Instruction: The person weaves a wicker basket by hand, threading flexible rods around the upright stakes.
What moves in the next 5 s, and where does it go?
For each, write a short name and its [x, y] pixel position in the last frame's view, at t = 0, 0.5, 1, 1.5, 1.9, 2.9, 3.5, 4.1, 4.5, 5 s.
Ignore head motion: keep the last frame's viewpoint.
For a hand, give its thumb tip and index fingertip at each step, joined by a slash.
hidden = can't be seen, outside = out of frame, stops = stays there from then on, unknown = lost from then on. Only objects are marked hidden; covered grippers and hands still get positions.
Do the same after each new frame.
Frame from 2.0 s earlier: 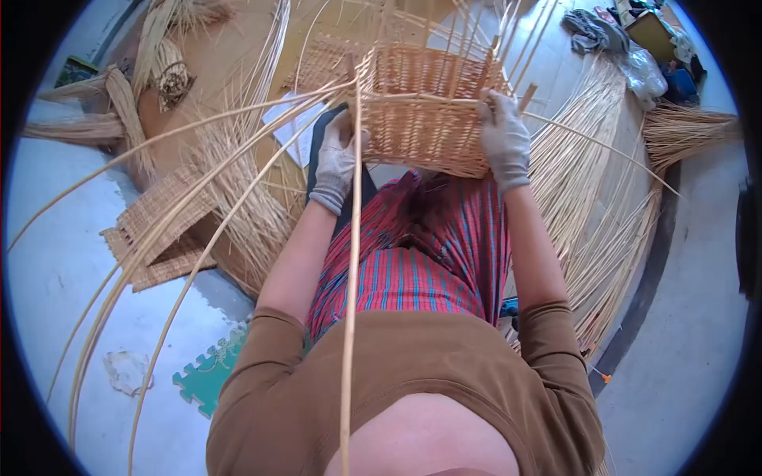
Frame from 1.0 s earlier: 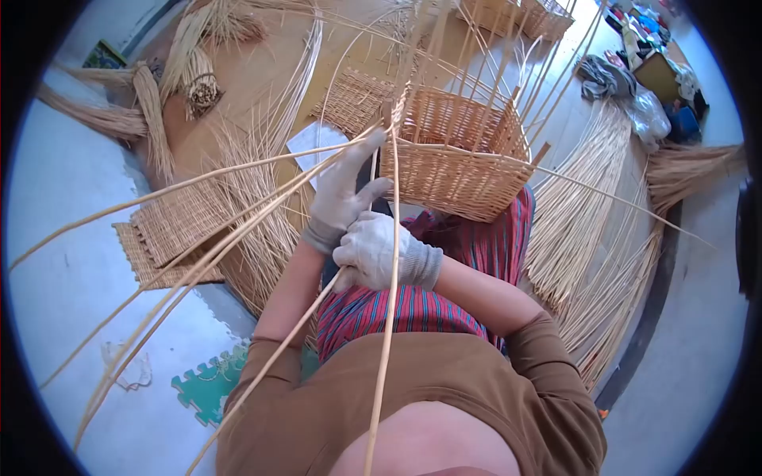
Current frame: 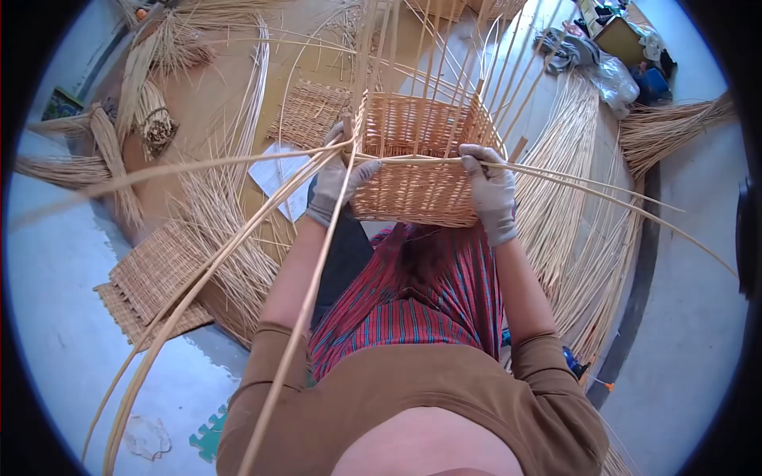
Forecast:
left hand: [377, 163]/[348, 125] [378, 161]/[351, 129] [370, 151]/[350, 130] [429, 159]/[426, 156] [420, 149]/[417, 147] [496, 177]/[515, 142] [437, 141]/[445, 136] [465, 197]/[469, 177] [355, 184]/[350, 151] [354, 185]/[347, 152]
right hand: [465, 157]/[462, 149] [436, 175]/[432, 166] [466, 132]/[479, 97] [499, 164]/[507, 159] [521, 149]/[520, 136] [567, 162]/[584, 150] [494, 156]/[502, 142] [507, 143]/[518, 142] [364, 92]/[395, 88] [369, 74]/[372, 76]

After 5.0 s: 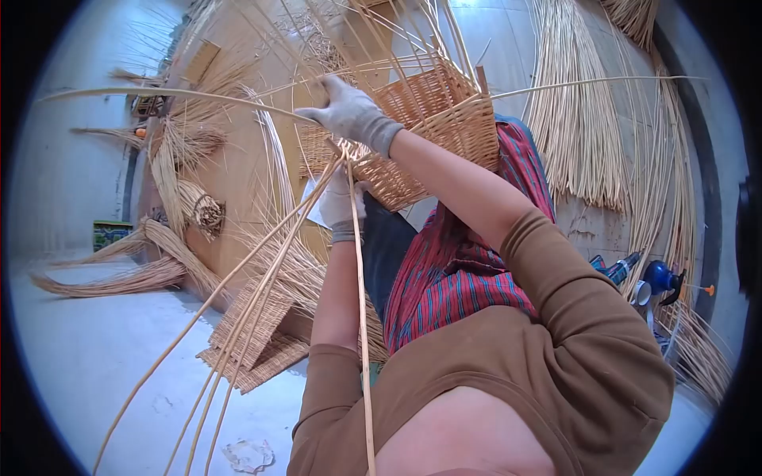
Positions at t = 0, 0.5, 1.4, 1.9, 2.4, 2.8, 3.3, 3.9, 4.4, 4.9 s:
rectangular wicker basket in progress: [419, 131] [416, 136] [408, 141] [408, 137] [409, 137] [407, 138] [411, 139] [401, 137] [410, 130] [413, 130]
left hand: [364, 185]/[342, 161] [366, 177]/[351, 163] [372, 143]/[374, 155] [368, 136]/[340, 130] [421, 109]/[416, 121] [382, 164]/[371, 162] [354, 217]/[339, 207] [330, 199]/[343, 188] [368, 154]/[343, 147] [358, 148]/[341, 147]
right hand: [302, 100]/[313, 97] [439, 104]/[423, 125] [363, 79]/[358, 54] [476, 93]/[474, 92] [427, 57]/[439, 12] [457, 125]/[443, 88] [361, 315]/[351, 301] [434, 87]/[426, 120] [431, 107]/[427, 101] [298, 80]/[268, 50]

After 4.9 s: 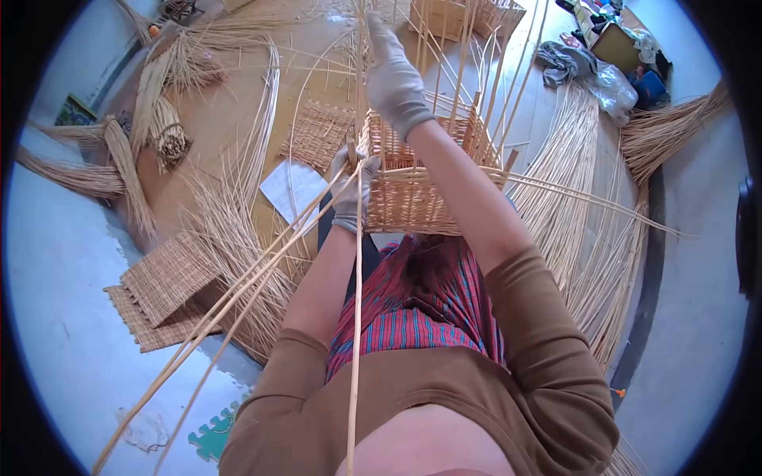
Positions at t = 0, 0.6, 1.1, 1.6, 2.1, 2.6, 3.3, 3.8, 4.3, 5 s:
left hand: [379, 160]/[361, 151] [404, 154]/[408, 151] [442, 149]/[420, 132] [467, 149]/[472, 139] [466, 169]/[463, 147] [434, 155]/[442, 143] [498, 175]/[505, 133] [490, 164]/[499, 137] [488, 124]/[485, 111] [371, 179]/[343, 164]
right hand: [372, 69]/[368, 24] [489, 172]/[494, 168] [526, 163]/[517, 157] [550, 167]/[552, 165] [487, 184]/[489, 154] [473, 167]/[497, 151] [542, 161]/[550, 157] [476, 188]/[461, 179] [488, 153]/[508, 147] [434, 202]/[439, 183]

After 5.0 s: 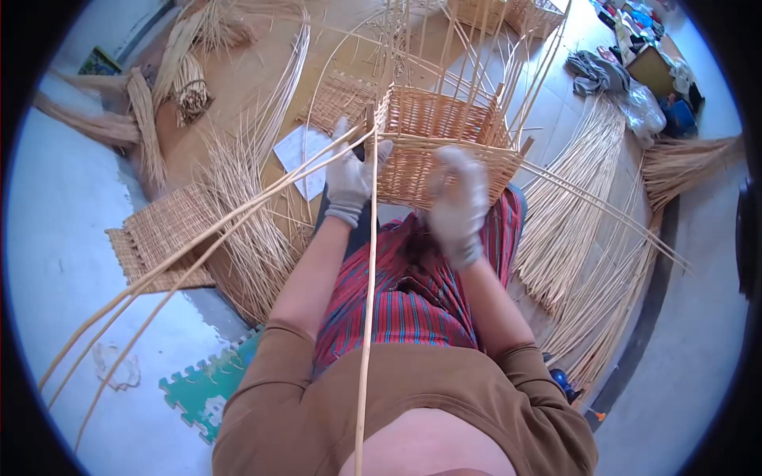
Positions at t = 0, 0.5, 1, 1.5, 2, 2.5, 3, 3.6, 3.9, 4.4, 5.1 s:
left hand: [380, 144]/[354, 127] [354, 168]/[358, 160] [413, 131]/[405, 128] [408, 119]/[399, 131] [407, 120]/[389, 118] [410, 125]/[396, 110] [469, 134]/[459, 138] [344, 140]/[343, 138] [346, 160]/[338, 135] [365, 117]/[367, 111] [390, 134]/[376, 132]
right hand: [438, 172]/[444, 152] [340, 191]/[318, 175] [477, 112]/[483, 99] [441, 119]/[473, 80] [419, 35]/outside [519, 166]/[519, 156] [514, 98]/[553, 80] [410, 195]/[407, 175] [325, 274]/[328, 253] [478, 128]/[469, 120] [393, 51]/[400, 30]

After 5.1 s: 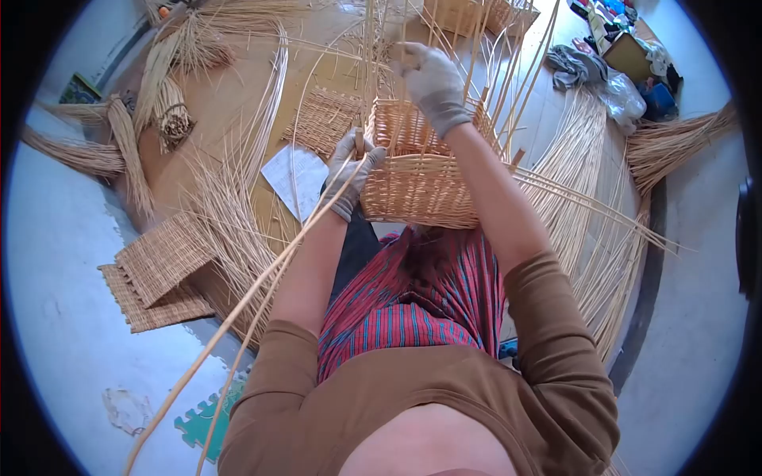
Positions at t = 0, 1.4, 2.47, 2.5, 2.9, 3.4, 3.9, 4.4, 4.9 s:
left hand: [384, 152]/[371, 151] [435, 149]/[421, 120] [342, 159]/[341, 136] [347, 158]/[351, 137] [373, 169]/[364, 156] [360, 132]/[358, 121] [367, 135]/[363, 118] [365, 119]/[365, 112] [401, 142]/[393, 151]
right hand: [385, 68]/[390, 45] [524, 156]/[540, 141] [317, 213]/[301, 188] [314, 220]/[298, 198] [281, 213]/[296, 203] [279, 65]/[271, 67] [388, 77]/[382, 66] [488, 168]/[487, 168] [426, 72]/[426, 45]

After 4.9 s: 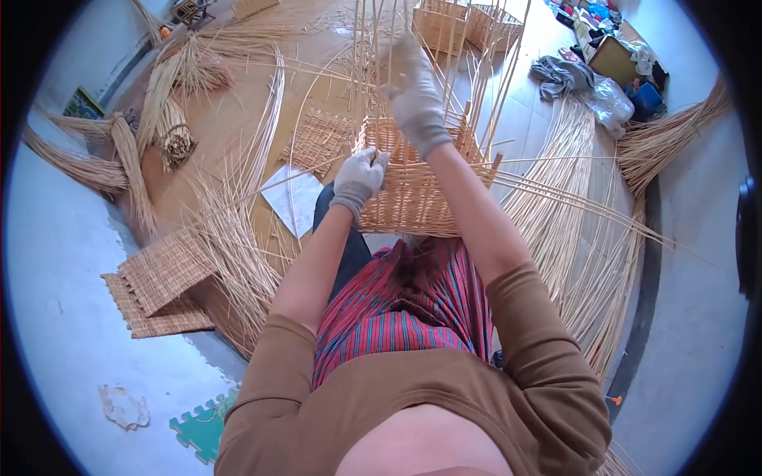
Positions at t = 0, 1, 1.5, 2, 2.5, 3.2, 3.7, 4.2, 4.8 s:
left hand: [385, 154]/[379, 164] [445, 163]/[439, 155] [320, 184]/[318, 165] [352, 176]/[362, 153] [361, 162]/[356, 157] [360, 121]/[348, 125] [413, 156]/[408, 156] [456, 179]/[478, 153] [432, 146]/[430, 137]
right hand: [402, 87]/[401, 63] [509, 198]/[507, 188] [278, 202]/[274, 182] [327, 271]/[341, 263] [384, 83]/[384, 64] [479, 168]/[479, 164] [509, 137]/[524, 125] [552, 143]/[554, 130] [476, 161]/[501, 137]

